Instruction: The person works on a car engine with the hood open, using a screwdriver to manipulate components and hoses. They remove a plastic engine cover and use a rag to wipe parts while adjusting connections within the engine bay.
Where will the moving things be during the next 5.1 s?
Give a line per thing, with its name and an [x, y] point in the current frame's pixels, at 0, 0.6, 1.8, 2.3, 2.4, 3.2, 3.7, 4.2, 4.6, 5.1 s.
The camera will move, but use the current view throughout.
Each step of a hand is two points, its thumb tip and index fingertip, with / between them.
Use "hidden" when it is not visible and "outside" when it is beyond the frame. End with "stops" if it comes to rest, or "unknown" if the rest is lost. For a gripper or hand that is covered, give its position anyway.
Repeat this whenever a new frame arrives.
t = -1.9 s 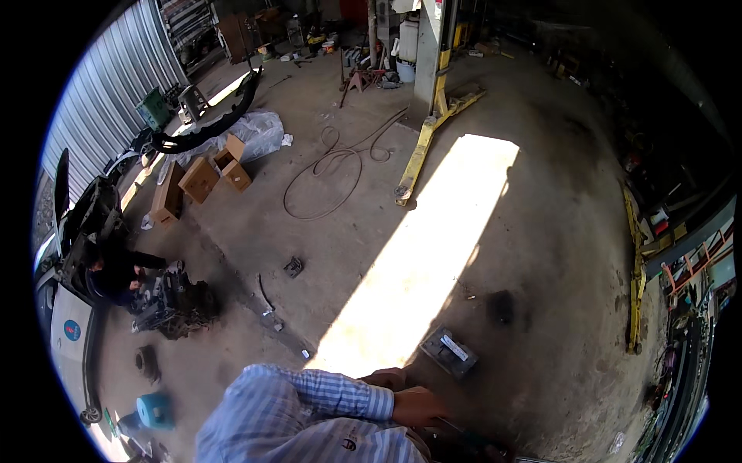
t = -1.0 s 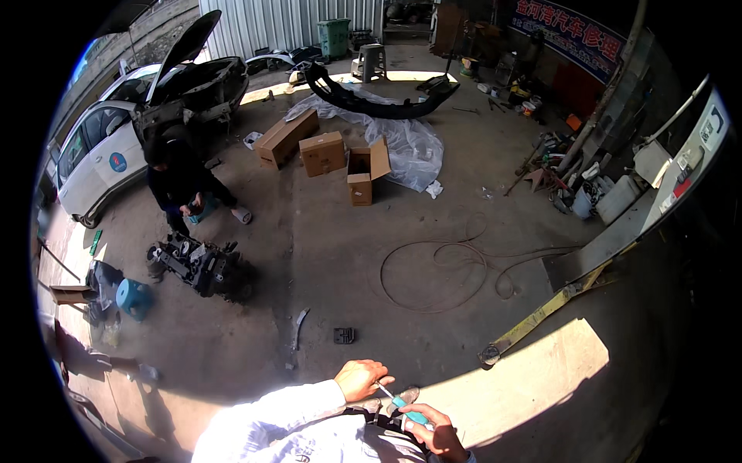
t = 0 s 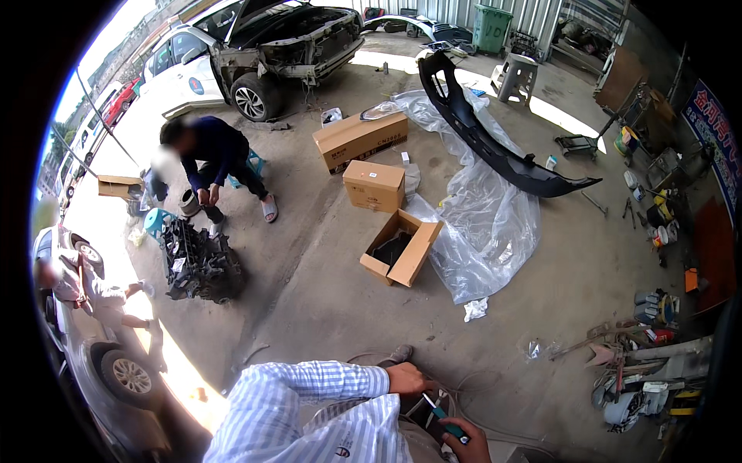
teal-handled socket driver with ratchet: [443, 417] [645, 281] [683, 230] [666, 251] [665, 250] [655, 247] [676, 205] [676, 204] [670, 209] [637, 260]
left hand: [419, 394]/[427, 388] [547, 247]/[539, 249] [672, 221]/[669, 225] [657, 236]/[656, 238] [656, 237]/[655, 239] [655, 241]/[653, 245] [672, 209]/[669, 211] [673, 216]/[670, 213] [668, 225]/[665, 226] [632, 285]/[630, 289]
right hand: [442, 435]/[442, 423] [646, 293]/[645, 286] [683, 230]/[682, 231] [664, 249]/[664, 250] [663, 249]/[663, 250] [654, 248]/[654, 249] [680, 209]/[675, 207] [680, 200]/[676, 203] [673, 199]/[671, 208] [646, 247]/[638, 263]

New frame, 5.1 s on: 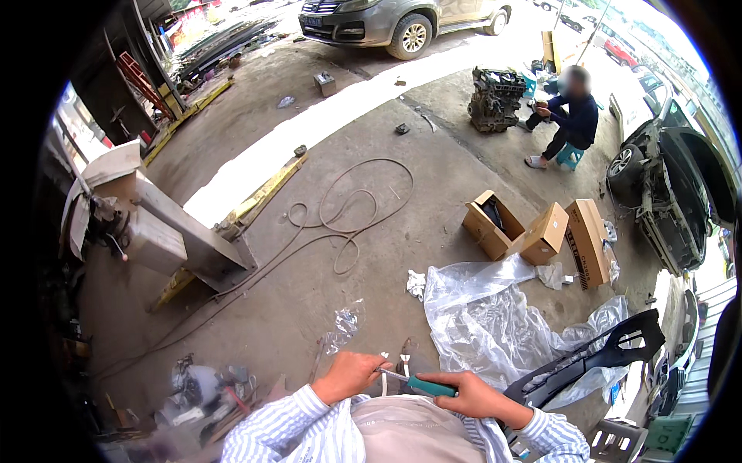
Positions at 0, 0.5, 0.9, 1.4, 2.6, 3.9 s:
teal-handled socket driver with ratchet: [420, 384] [416, 138] [401, 64] [377, 30] outside hidden
left hand: [387, 367]/[381, 365] [401, 149]/[392, 155] [397, 70]/[394, 79] [373, 34]/[370, 38] outside outside
right hand: [437, 398]/[420, 374] [426, 115]/[416, 128] [399, 51]/[399, 61] [381, 23]/[381, 27] outside outside

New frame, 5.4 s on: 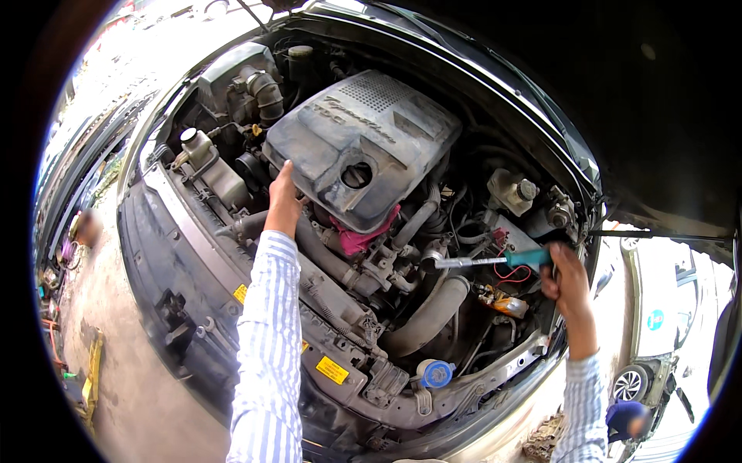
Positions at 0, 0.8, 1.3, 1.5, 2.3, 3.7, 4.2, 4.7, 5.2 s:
teal-handled socket driver with ratchet: [517, 258] [383, 254] [406, 245] [406, 244] [497, 152] [498, 106] [455, 150] [464, 171] [485, 126]
gray plastic engine cover: [362, 145] [357, 141] [356, 140] [358, 142] [386, 60] [403, 46] [423, 48] [411, 47] [434, 46]
left hand: [287, 158]/[295, 163] [281, 134]/[289, 152] [284, 132]/[290, 148] [287, 132]/[293, 149] [292, 40]/[302, 56] [316, 7]/[319, 18] [373, 33]/[383, 2] [375, 36]/[381, 11] [390, 28]/[387, 9]
right hand: [552, 240]/[545, 249] [392, 215]/[397, 234] [403, 199]/[400, 221] [404, 201]/[403, 221] [490, 99]/[474, 129] [499, 51]/[489, 70] [480, 79]/[465, 117] [460, 124]/[491, 124] [496, 79]/[511, 80]

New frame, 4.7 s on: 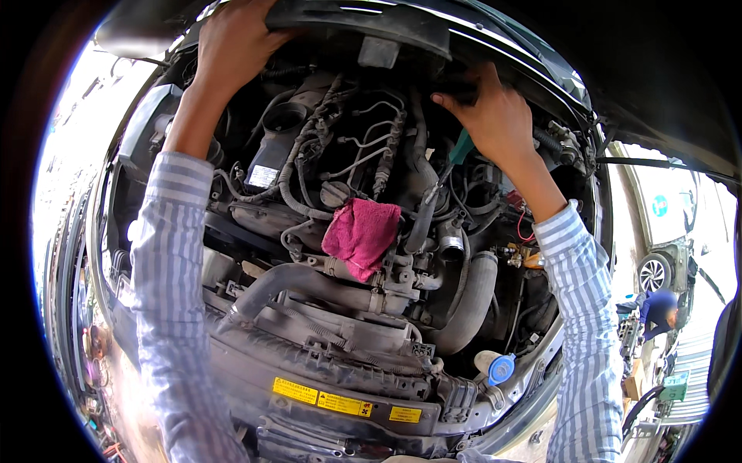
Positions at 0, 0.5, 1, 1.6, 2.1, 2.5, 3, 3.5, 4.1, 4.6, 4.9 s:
teal-handled socket driver with ratchet: [459, 152] [459, 83] [454, 119] [399, 179] [406, 166] [411, 164] hidden hidden [400, 170] stops
gray plastic engine cover: [342, 21] [367, 9] [351, 36] [359, 48] [333, 47] [296, 68] [314, 68] [322, 66] [359, 80] [324, 81] [323, 93]
left hand: [289, 26]/outside [306, 8]/outside [356, 106]/[330, 92] [375, 44]/[374, 73] [371, 52]/[372, 76] [349, 71]/[369, 86] [357, 73]/[368, 83] [357, 73]/[377, 83] [346, 57]/[372, 88] [341, 102]/[332, 72] [312, 125]/[322, 120]
right hand: [437, 97]/[472, 85] [457, 26]/[474, 22] [447, 69]/[452, 36] [372, 142]/[377, 139] [368, 136]/[368, 130] [383, 126]/[378, 117] [379, 151]/[380, 145] [365, 160]/[365, 156] [374, 156]/[376, 151] [380, 147]/[375, 136] [369, 141]/[355, 125]

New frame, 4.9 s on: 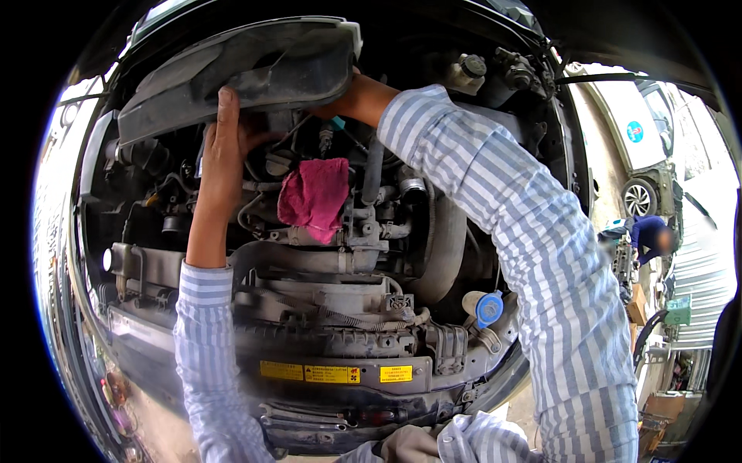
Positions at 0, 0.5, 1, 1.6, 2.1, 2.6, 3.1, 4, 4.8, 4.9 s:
teal-handled socket driver with ratchet: [339, 122] hidden hidden hidden [488, 132] [485, 243] [492, 342] [369, 404] stops
gray plastic engine cover: [243, 72] [270, 22] outside [257, 1] [261, 14] [262, 21] hidden hidden [249, 53] [248, 63]
left hand: [238, 104]/[250, 97] [226, 23]/[247, 31] outside outside/[266, 0] [234, 4]/[249, 13] [240, 21]/[249, 31] outside/[280, 15] [257, 39]/[280, 55] [218, 82]/[216, 93] [213, 101]/[201, 103]
right hand: [305, 105]/[289, 94] [292, 126]/[291, 119] [289, 114]/[290, 107] [290, 100]/[289, 96] [509, 139]/[522, 126] [497, 267]/[496, 254] [533, 363]/[547, 347] [433, 411]/[417, 406] [357, 13]/[346, 27] [350, 8]/[337, 17]

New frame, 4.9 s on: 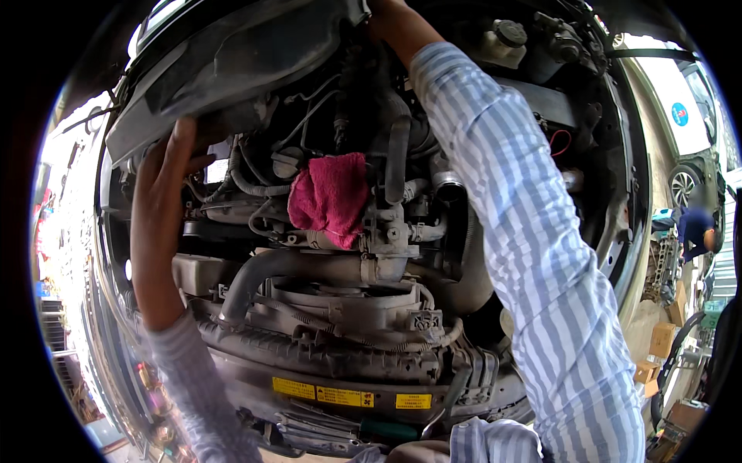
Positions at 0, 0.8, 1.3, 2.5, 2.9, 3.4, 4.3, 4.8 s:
teal-handled socket driver with ratchet: [378, 428] [378, 428] [378, 428] [378, 428] [382, 423] [334, 429] [338, 98] [340, 91]
gray plastic engine cover: [238, 64] [236, 85] [115, 125] hidden [172, 105] stops
left hand: [183, 125]/[184, 121] [166, 138]/[152, 103] [88, 174]/[86, 150] [123, 333]/[125, 312] [284, 406]/[273, 390] [315, 429]/[299, 385] [364, 93]/[361, 92] [371, 87]/[365, 89]
right hand: outside outside outside [433, 424]/[402, 402] [437, 429]/[431, 421] outside/[380, 432] [321, 90]/[334, 78] [326, 86]/[336, 73]

